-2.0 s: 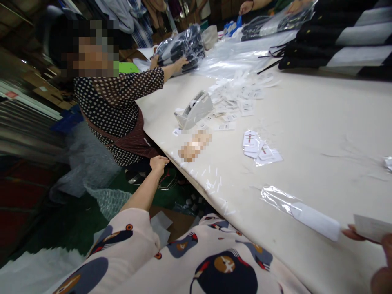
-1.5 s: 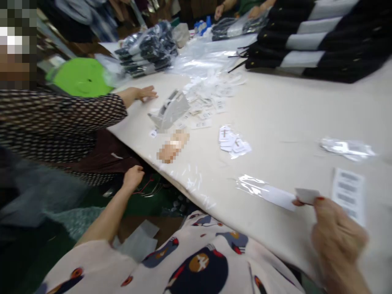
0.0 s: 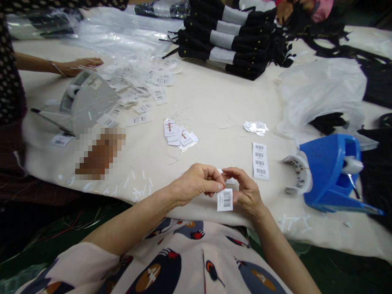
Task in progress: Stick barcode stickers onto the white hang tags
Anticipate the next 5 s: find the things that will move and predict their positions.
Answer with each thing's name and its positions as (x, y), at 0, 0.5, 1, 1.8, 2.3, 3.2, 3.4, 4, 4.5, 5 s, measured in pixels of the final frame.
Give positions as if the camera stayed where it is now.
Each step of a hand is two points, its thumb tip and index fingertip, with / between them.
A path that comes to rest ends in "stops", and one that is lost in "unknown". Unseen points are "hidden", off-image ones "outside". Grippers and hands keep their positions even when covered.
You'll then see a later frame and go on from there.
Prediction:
barcode sticker: (225, 200) (222, 201) (221, 172) (226, 172) (232, 164) (230, 169) (230, 171) (226, 172) stops
left hand: (226, 188)/(222, 187) (228, 193)/(223, 195) (218, 171)/(220, 171) (214, 181)/(215, 183) (216, 177)/(218, 176) (219, 179)/(215, 182) (215, 170)/(217, 164) (214, 179)/(215, 179) (214, 179)/(215, 180) (216, 180)/(220, 179)
right hand: (232, 200)/(226, 172) (229, 200)/(222, 173) (229, 178)/(229, 177) (230, 174)/(232, 179) (239, 171)/(238, 173) (224, 178)/(223, 181) (236, 171)/(236, 173) (232, 173)/(231, 176) (231, 174)/(230, 176) (232, 175)/(235, 171)

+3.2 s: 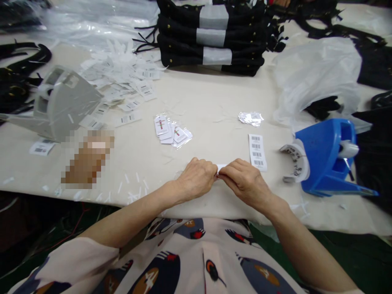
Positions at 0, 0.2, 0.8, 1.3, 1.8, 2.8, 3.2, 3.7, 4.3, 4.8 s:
white hang tag: (221, 169) (221, 169) (221, 169) (221, 169) (221, 169) (219, 173) (219, 175) (210, 175) (260, 114) (260, 111)
barcode sticker: (226, 166) (226, 168) (223, 169) (222, 170) (223, 171) (222, 175) (222, 176) (213, 176) (262, 114) (262, 112)
left hand: (217, 176)/(212, 179) (211, 167)/(213, 160) (211, 176)/(213, 176) (211, 176)/(212, 177) (213, 177)/(217, 175) (208, 176)/(203, 167) (211, 174)/(211, 171) (217, 169)/(215, 165) (163, 126)/(164, 123) (166, 128)/(155, 122)
right hand: (221, 174)/(220, 177) (233, 166)/(233, 168) (229, 169)/(228, 171) (228, 169)/(228, 171) (229, 170)/(233, 166) (223, 176)/(229, 167) (226, 171)/(225, 168) (225, 172)/(221, 171) (265, 123)/(269, 119) (226, 158)/(224, 154)

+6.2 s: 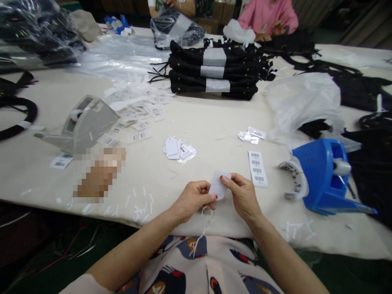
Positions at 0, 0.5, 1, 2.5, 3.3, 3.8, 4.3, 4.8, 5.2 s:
white hang tag: (219, 185) (221, 183) (220, 187) (217, 184) (228, 187) stops
sheet of barcode stickers: (257, 168) (257, 168) (257, 168) (257, 168) (257, 167) (258, 171) (256, 171) (261, 178) (257, 173)
left hand: (220, 196)/(216, 197) (217, 191)/(212, 195) (218, 187)/(216, 189) (203, 191)/(210, 193) (230, 175)/(231, 177) (250, 169)/(250, 168) (255, 165)/(249, 165) (261, 170)/(255, 172) (256, 165)/(252, 168)
right hand: (224, 178)/(223, 180) (220, 182)/(218, 183) (230, 181)/(227, 184) (229, 180)/(228, 186) (255, 173)/(265, 175) (265, 175)/(267, 174) (264, 177)/(263, 175) (264, 168)/(264, 170) (270, 168)/(267, 163)

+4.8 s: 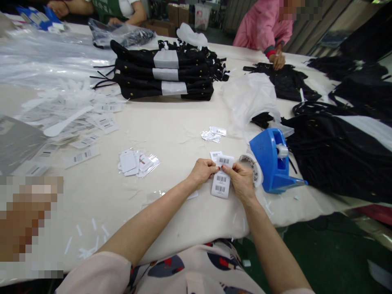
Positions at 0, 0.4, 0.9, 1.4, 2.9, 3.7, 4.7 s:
sheet of barcode stickers: (222, 176) (220, 172) (219, 173) (220, 174) (220, 178) (212, 183) (222, 181)
barcode sticker: hidden hidden hidden hidden (227, 164) (218, 165) (235, 173)
left hand: (221, 169)/(216, 172) (217, 164)/(214, 168) (216, 165)/(214, 169) (217, 166)/(214, 169) (224, 174)/(221, 173) (219, 172)/(217, 175) (222, 169)/(221, 160)
right hand: (223, 167)/(225, 167) (228, 165)/(226, 161) (223, 171)/(226, 159) (228, 167)/(229, 159) (230, 164)/(230, 159) (219, 174)/(215, 169) (240, 179)/(251, 164)

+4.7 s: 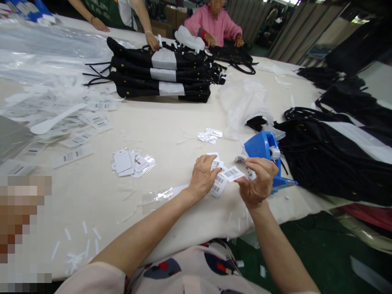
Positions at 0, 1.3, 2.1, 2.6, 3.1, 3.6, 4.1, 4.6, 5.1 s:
sheet of barcode stickers: (219, 181) (208, 182) stops
barcode sticker: (232, 173) (189, 172) (184, 190) (180, 194) (180, 194) (181, 194) (181, 195) (180, 196) (179, 197)
left hand: (219, 169)/(218, 160) (186, 166)/(185, 171) (168, 202)/(173, 203) (168, 204)/(173, 204) (168, 204)/(174, 203) (169, 205)/(176, 199) (170, 206)/(177, 200) (168, 205)/(173, 204) (168, 200)/(169, 194)
right hand: (237, 179)/(247, 165) (211, 174)/(211, 167) (189, 186)/(193, 188) (183, 191)/(188, 193) (183, 190)/(188, 193) (185, 190)/(188, 193) (184, 194)/(183, 188) (179, 210)/(178, 195) (189, 198)/(189, 189)

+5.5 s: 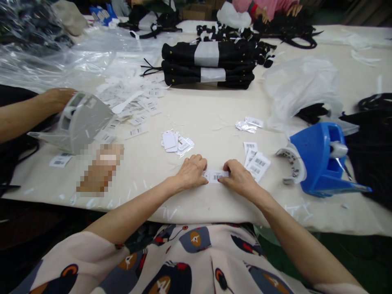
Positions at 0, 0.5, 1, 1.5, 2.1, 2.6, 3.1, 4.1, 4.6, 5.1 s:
white hang tag: (215, 176) (213, 176) (207, 179) (222, 171) (242, 144) (251, 123) stops
barcode sticker: (217, 177) (214, 176) (208, 178) (223, 171) (244, 145) (253, 123) stops
white hang tag: hidden hidden hidden (170, 139) (170, 139) (170, 140) (167, 138) (213, 159) (223, 166) (224, 169)
left hand: (207, 180)/(205, 170) (204, 175)/(206, 171) (214, 173)/(212, 167) (220, 177)/(216, 168) (217, 150)/(218, 154) (172, 142)/(165, 132) (172, 146)/(164, 132) (185, 139)/(179, 132) (210, 173)/(208, 175) (221, 168)/(217, 174)
right hand: (223, 178)/(225, 171) (220, 173)/(223, 170) (222, 173)/(219, 176) (225, 169)/(228, 164) (252, 141)/(255, 140) (244, 145)/(244, 140) (228, 158)/(227, 155) (222, 159)/(223, 160) (229, 161)/(230, 161) (229, 161)/(229, 161)

